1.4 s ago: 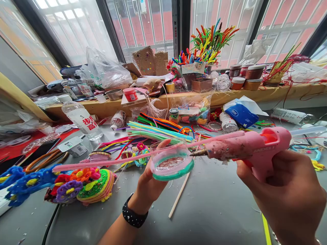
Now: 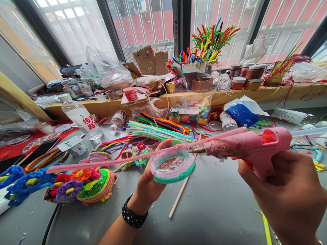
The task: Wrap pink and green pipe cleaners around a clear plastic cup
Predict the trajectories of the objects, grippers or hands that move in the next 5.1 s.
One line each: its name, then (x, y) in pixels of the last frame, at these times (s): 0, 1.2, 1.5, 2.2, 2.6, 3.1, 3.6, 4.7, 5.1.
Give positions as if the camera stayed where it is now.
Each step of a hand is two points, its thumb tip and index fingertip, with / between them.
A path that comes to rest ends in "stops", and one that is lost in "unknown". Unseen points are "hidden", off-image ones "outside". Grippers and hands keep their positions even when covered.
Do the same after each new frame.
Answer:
pink hot glue gun: (254, 146) (247, 140) (226, 152) (220, 168) stops
clear plastic cup with green band: (173, 165) (156, 149) (149, 143) (179, 169) (187, 181) (189, 177) (192, 174) (193, 168) (193, 168)
pink pipe cleaner: (144, 156) (131, 151) (126, 148) (167, 155) (176, 159) (169, 158) (169, 160) (172, 161) (172, 161)
left hand: (152, 167)/(170, 138) (136, 153)/(154, 133) (129, 148)/(148, 130) (160, 169)/(179, 146) (168, 182)/(185, 150) (171, 183)/(181, 148) (180, 186)/(181, 147) (192, 184)/(178, 146) (195, 184)/(176, 146)
right hand: (241, 158)/(261, 154) (234, 151)/(253, 147) (226, 159)/(233, 156) (227, 172)/(226, 160) (235, 189)/(236, 185) (243, 193)/(236, 193) (234, 193)/(227, 193) (228, 199)/(213, 188) (222, 197)/(210, 188)

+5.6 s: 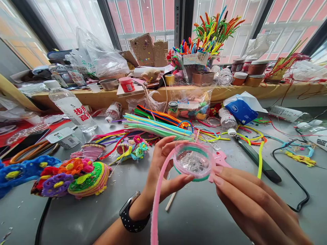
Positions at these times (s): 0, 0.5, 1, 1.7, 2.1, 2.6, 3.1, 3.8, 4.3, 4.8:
clear plastic cup with green band: (193, 161) (193, 161) (189, 158) (198, 174) (199, 180) (199, 180) (201, 181) (202, 182) (201, 179) (200, 176)
pink pipe cleaner: (171, 154) (171, 155) (168, 153) (180, 160) (181, 164) stops
left hand: (192, 178)/(175, 140) (193, 180)/(174, 141) (191, 173)/(169, 139) (178, 169)/(194, 155) (179, 170)/(195, 158) (181, 171)/(197, 159) (181, 172)/(196, 159) (185, 174)/(195, 157) (187, 176)/(195, 156) (189, 176)/(191, 155)
right hand: (220, 193)/(213, 187) (221, 190)/(209, 183) (220, 188)/(217, 181) (225, 177)/(208, 169) (221, 203)/(209, 192) (216, 199)/(208, 197) (211, 197)/(205, 195) (211, 196)/(206, 195) (205, 194)/(200, 192) (203, 192)/(202, 190)

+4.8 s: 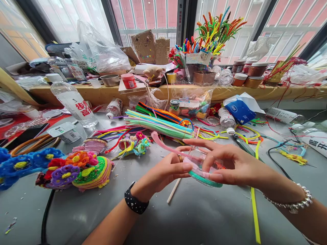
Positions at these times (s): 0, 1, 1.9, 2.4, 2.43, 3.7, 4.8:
left hand: (193, 167)/(193, 150) (198, 169)/(196, 147) (198, 170)/(196, 142) (197, 172)/(195, 148) (197, 172)/(195, 148) (199, 175)/(196, 146) (197, 172)/(199, 154)
right hand: (206, 182)/(205, 180) (203, 178)/(202, 177) (202, 178)/(209, 179) (202, 181)/(205, 178) (202, 181)/(205, 178) (201, 182)/(202, 177) (203, 180)/(198, 168)

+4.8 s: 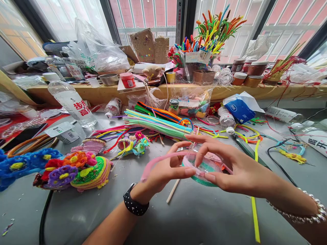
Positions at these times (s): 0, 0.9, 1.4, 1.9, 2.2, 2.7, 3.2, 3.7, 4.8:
clear plastic cup with green band: (204, 168) (197, 169) (186, 156) (182, 146) (179, 145) (178, 144) (181, 144) (177, 145) (180, 153)
pink pipe cleaner: (184, 156) (175, 154) (177, 153) (179, 143) (178, 142) (177, 144) (177, 146) (174, 148) (184, 171)
left hand: (196, 173)/(198, 154) (179, 175)/(190, 139) (164, 144)/(191, 143) (175, 144)/(188, 138) (173, 140)/(182, 133) (160, 132)/(191, 142) (182, 148)/(181, 134) (183, 148)/(176, 134) (189, 176)/(173, 132)
right hand: (203, 181)/(197, 168) (206, 187)/(202, 150) (203, 151)/(203, 160) (190, 140)/(191, 146) (179, 137)/(181, 142) (189, 137)/(190, 144) (184, 135)/(183, 139) (181, 138)/(179, 139) (194, 126)/(188, 131)

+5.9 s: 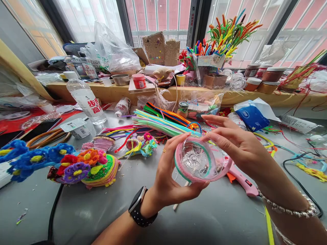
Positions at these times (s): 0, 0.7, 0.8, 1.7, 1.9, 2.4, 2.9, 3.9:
left hand: (204, 184)/(189, 138) (203, 183)/(189, 137) (204, 184)/(189, 137) (205, 185)/(189, 137) (205, 185)/(189, 137) (206, 185)/(189, 137) (205, 185)/(190, 139) (192, 179)/(191, 136)
right hand: (209, 137)/(201, 143) (211, 136)/(203, 143) (210, 136)/(203, 143) (210, 136)/(202, 143) (209, 136)/(202, 143) (210, 135)/(203, 144) (210, 136)/(203, 144) (216, 139)/(208, 147)

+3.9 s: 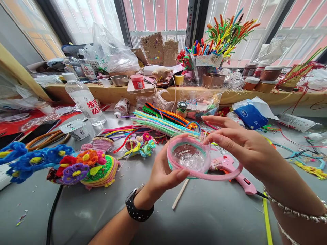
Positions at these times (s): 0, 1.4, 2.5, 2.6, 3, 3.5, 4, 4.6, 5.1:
clear plastic cup with green band: (189, 157) (182, 148) (181, 152) (182, 154) (186, 157) (185, 147) (174, 139) (181, 147) (184, 147)
pink pipe cleaner: (194, 174) (192, 145) (164, 144) (165, 145) (164, 158) (195, 156) (193, 142) (194, 156) (194, 150)
left hand: (189, 178)/(188, 136) (165, 145)/(191, 135) (169, 144)/(196, 145) (171, 144)/(198, 147) (176, 142)/(197, 150) (169, 138)/(192, 142) (166, 142)/(169, 130) (172, 156)/(177, 132) (170, 149)/(180, 130)
right hand: (213, 138)/(205, 147) (207, 148)/(201, 155) (200, 160)/(196, 140) (201, 161)/(196, 143) (197, 171)/(195, 169) (210, 152)/(201, 123) outside/(251, 123) (235, 128)/(234, 136) (226, 131)/(225, 138)

